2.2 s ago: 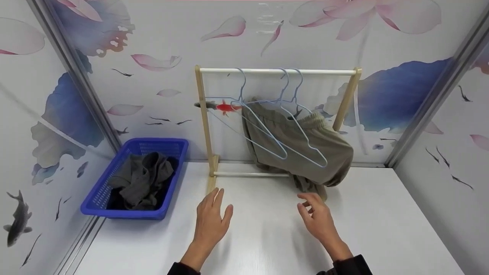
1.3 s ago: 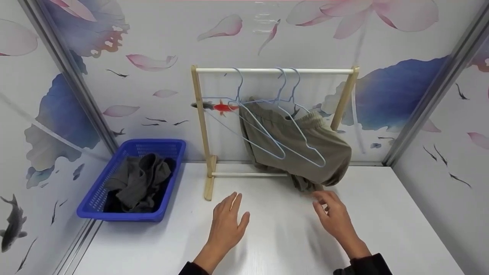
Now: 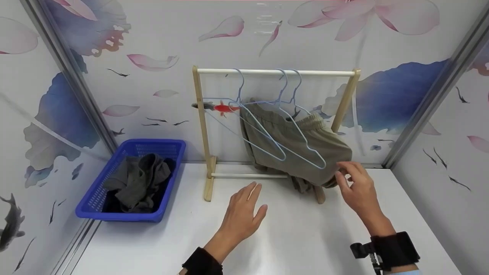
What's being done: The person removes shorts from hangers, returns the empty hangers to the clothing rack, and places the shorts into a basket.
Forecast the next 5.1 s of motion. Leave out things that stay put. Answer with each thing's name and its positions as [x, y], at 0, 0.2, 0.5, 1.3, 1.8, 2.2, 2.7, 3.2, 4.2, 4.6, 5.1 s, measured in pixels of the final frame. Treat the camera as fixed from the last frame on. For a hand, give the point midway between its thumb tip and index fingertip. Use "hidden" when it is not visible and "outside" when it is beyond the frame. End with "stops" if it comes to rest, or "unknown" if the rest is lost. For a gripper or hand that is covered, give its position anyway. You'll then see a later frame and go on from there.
olive green shorts: [299, 148] [299, 148] [299, 148] [296, 148] [294, 148] [294, 148] [294, 148] [300, 146] [315, 153] [318, 156] [318, 163]
light blue wire hanger: [294, 117] [294, 117] [294, 117] [293, 118] [293, 116] [293, 117] [293, 117] [299, 112] [322, 116] [330, 123] [330, 133]
left hand: [266, 195] [268, 195] [271, 193] [277, 195] [281, 196] unknown
right hand: [340, 169] [345, 160] [348, 150] [339, 139] [334, 141] [332, 146] [336, 144] [345, 141] [368, 151] [372, 161] [372, 173]

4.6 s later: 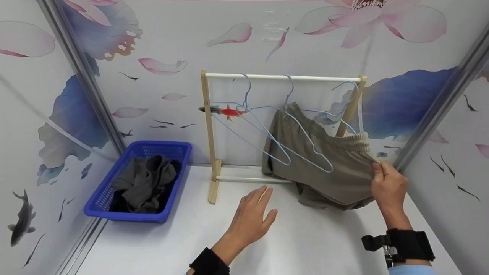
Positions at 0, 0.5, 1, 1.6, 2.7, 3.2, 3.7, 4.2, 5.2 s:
olive green shorts: [322, 161] [323, 169] [321, 177] [314, 190] [304, 207] [296, 212] [293, 212] [294, 215] [290, 216]
light blue wire hanger: [335, 128] [335, 139] [332, 151] [323, 167] [303, 194] [290, 202] [286, 203] [285, 210] [286, 211]
left hand: [276, 198] [274, 199] [273, 200] [270, 201] [262, 205] [253, 201] [245, 195] [245, 196] [246, 206]
right hand: [377, 168] [377, 179] [374, 190] [364, 203] [348, 228] [343, 231] [342, 228] [339, 234] [335, 230]

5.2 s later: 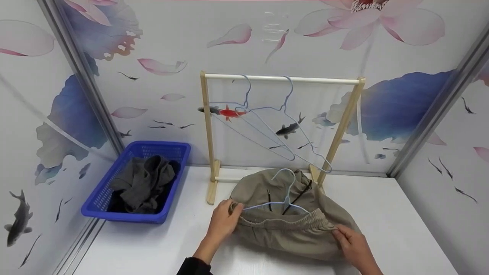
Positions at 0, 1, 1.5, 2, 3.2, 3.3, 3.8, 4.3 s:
left hand: [244, 207] [232, 192] [223, 193] [219, 197] [216, 199] [216, 199] [210, 198] [214, 201]
right hand: [334, 231] [325, 226] [321, 228] [318, 230] [317, 231] [317, 231] [316, 233] [313, 235]

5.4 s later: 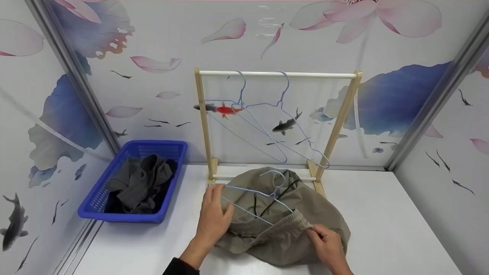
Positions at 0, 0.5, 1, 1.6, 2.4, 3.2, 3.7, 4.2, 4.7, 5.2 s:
light blue wire hanger: [269, 208] [263, 212] [260, 214] [259, 212] [257, 208] [254, 210] [252, 211] [249, 211] [249, 210] [254, 210]
left hand: [232, 193] [250, 194] [256, 198] [256, 202] [253, 197] [249, 200] [246, 202] [243, 203] [242, 204] [248, 205]
right hand: [309, 230] [307, 228] [306, 228] [307, 223] [314, 210] [326, 210] [332, 215] [334, 219] [328, 227] [331, 226]

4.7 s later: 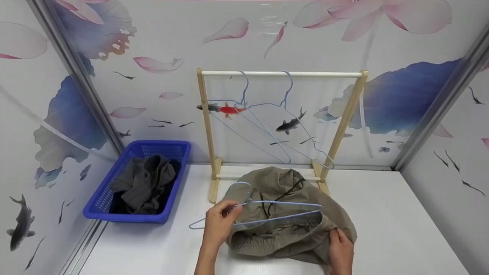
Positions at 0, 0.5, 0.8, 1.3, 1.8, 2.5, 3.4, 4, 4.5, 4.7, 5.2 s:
light blue wire hanger: [253, 212] [258, 211] [259, 211] [265, 214] [273, 221] [278, 220] [295, 204] [308, 192] [309, 180] [307, 176] [302, 162]
left hand: [246, 206] [252, 206] [253, 206] [258, 206] [268, 211] [263, 207] [255, 207] [255, 210] stops
right hand: [333, 228] [336, 228] [336, 224] [335, 221] [326, 224] [336, 229] [351, 226] [357, 222] [357, 211] [356, 206] [353, 194]

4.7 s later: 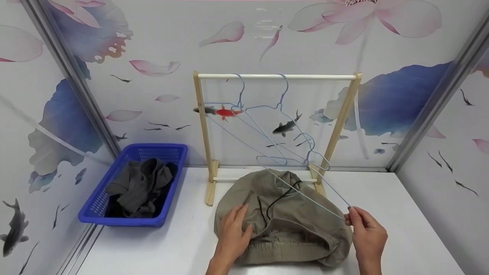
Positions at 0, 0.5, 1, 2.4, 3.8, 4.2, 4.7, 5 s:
light blue wire hanger: [303, 177] [298, 164] [293, 154] [278, 121] stops
left hand: [253, 214] [253, 214] [254, 212] [257, 202] [257, 210] [260, 215] [266, 217] [271, 217]
right hand: [352, 207] [349, 194] [344, 181] [334, 145] [325, 147] [326, 155] [336, 165] [336, 172]

